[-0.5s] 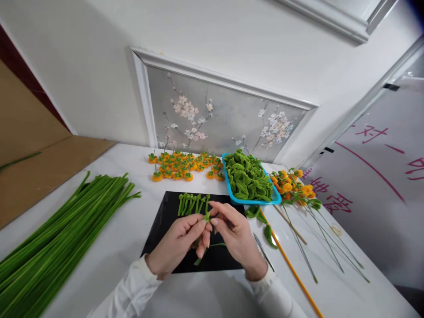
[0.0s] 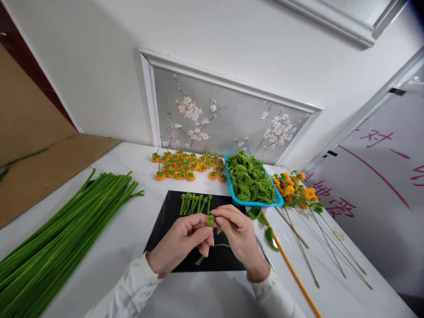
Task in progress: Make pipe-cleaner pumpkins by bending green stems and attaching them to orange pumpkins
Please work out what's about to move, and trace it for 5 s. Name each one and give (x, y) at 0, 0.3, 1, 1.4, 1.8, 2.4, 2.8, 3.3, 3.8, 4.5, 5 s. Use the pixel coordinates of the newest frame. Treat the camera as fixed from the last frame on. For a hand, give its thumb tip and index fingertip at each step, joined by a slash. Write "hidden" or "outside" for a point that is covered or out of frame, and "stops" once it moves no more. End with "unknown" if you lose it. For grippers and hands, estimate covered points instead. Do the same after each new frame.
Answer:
short bent green pipe-cleaner stem: (210, 222) (210, 223) (209, 224) (211, 227) (209, 216) (213, 219) (207, 207) (200, 202) stops
left hand: (215, 227)/(211, 239) (216, 232)/(211, 240) (213, 228)/(210, 234) (207, 217)/(213, 231) (216, 227)/(208, 235) (217, 233)/(216, 231) (200, 219)/(202, 218) (201, 222)/(203, 224) (180, 213)/(184, 208) (193, 213)/(196, 212) (216, 229)/(217, 229)
right hand: (219, 219)/(210, 215) (218, 222)/(210, 214) (216, 220)/(211, 222) (224, 213)/(221, 216) (226, 210)/(222, 204) (215, 207)/(212, 202) (215, 198)/(214, 197) (211, 202)/(210, 191) (201, 217)/(197, 212) (221, 261)/(202, 256) outside/(249, 288)

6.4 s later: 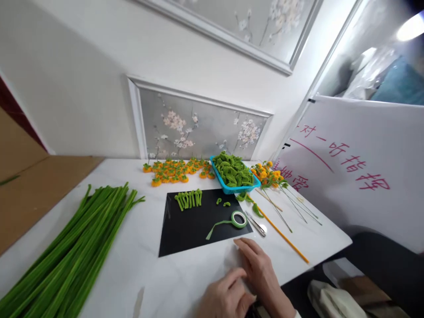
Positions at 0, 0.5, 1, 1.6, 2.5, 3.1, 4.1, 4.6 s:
pile of orange pipe-cleaner pumpkins: (178, 170) (178, 170) (178, 170) (178, 170) (178, 170) (179, 175) (181, 181) (181, 180)
left hand: (249, 289)/(247, 297) (237, 284)/(250, 272) (230, 238)/(237, 236) (152, 169)/(148, 166) (158, 158)/(152, 154) (171, 162)/(169, 158) (179, 168)/(179, 165) (159, 158)/(151, 155)
right hand: (248, 255)/(235, 241) (250, 252)/(238, 238) (241, 238)/(230, 224) (212, 162)/(206, 158) (203, 156)/(198, 153) (189, 160)/(188, 155) (192, 168)/(189, 169) (189, 156)/(185, 151)

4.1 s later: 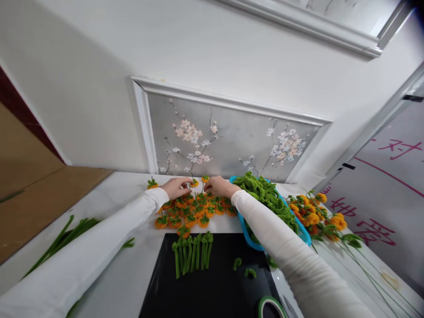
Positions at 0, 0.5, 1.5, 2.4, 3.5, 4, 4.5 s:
orange pipe-cleaner pumpkin: (184, 232) (184, 232) (184, 232) (184, 232) (184, 232) (172, 241) (167, 232)
orange pipe-cleaner pumpkin: hidden (202, 230) (202, 230) (202, 230) (202, 230) (195, 228) (219, 231)
left hand: (192, 191)/(193, 184) (168, 177)/(163, 169) (197, 180)/(197, 175) (196, 172)/(201, 171) (175, 287)/(185, 279) (161, 248)/(173, 239) (159, 235)/(172, 228)
right hand: (209, 191)/(205, 191) (206, 174)/(202, 166) (229, 186)/(223, 187) (228, 193)/(223, 191) (214, 247)/(209, 244) (195, 231)/(192, 233) (222, 232)/(221, 239)

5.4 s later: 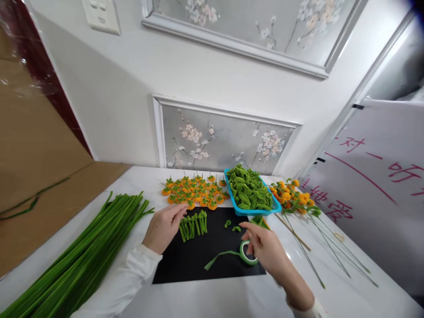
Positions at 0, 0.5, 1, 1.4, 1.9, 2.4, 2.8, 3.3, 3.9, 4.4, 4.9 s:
orange pipe-cleaner pumpkin: hidden hidden hidden hidden hidden (171, 203) (170, 204) (210, 237) (223, 248) stops
left hand: (186, 209)/(190, 206) (238, 291)/(243, 288) (236, 264)/(244, 258) (230, 279)/(242, 270) (233, 280)/(244, 274) (234, 285)/(243, 280) (233, 284)/(242, 280) (217, 248)/(208, 226) (223, 256)/(228, 234) stops
right hand: (250, 234)/(239, 226) (275, 274)/(263, 261) (229, 220)/(220, 216) (198, 186)/(192, 186) (202, 189)/(202, 190) (176, 200)/(175, 201) (176, 202)/(177, 204) (225, 244)/(222, 245) (231, 254)/(229, 242) (232, 250)/(228, 242) (234, 249)/(228, 244)

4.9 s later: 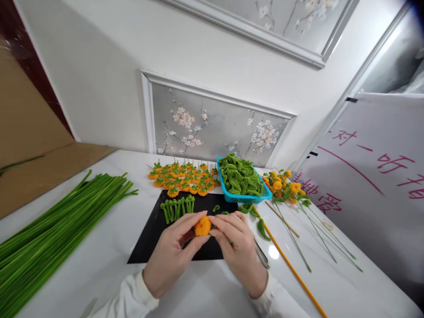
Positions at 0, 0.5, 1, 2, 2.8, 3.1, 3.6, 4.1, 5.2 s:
left hand: (206, 235)/(209, 215) (202, 232)/(206, 214) (201, 234)/(205, 220) (200, 238)/(207, 218) (207, 238)/(210, 220) (206, 234)/(206, 214) (202, 236)/(205, 220) (203, 233)/(202, 216) (201, 236)/(209, 224)
right hand: (215, 228)/(209, 222) (211, 232)/(206, 219) (210, 232)/(205, 228) (209, 235)/(208, 218) (212, 232)/(205, 223) (213, 233)/(214, 209) (212, 233)/(207, 221) (216, 231)/(213, 215) (216, 229)/(213, 225)

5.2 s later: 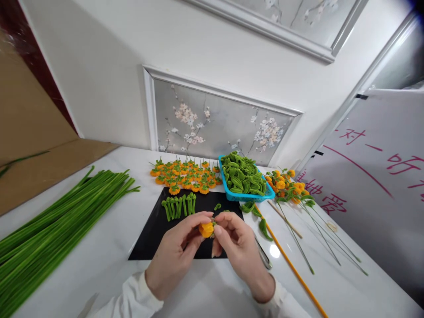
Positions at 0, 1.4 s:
orange pipe-cleaner pumpkin: (206, 230) (163, 189)
left hand: (202, 234)/(210, 223) (161, 193)/(161, 190)

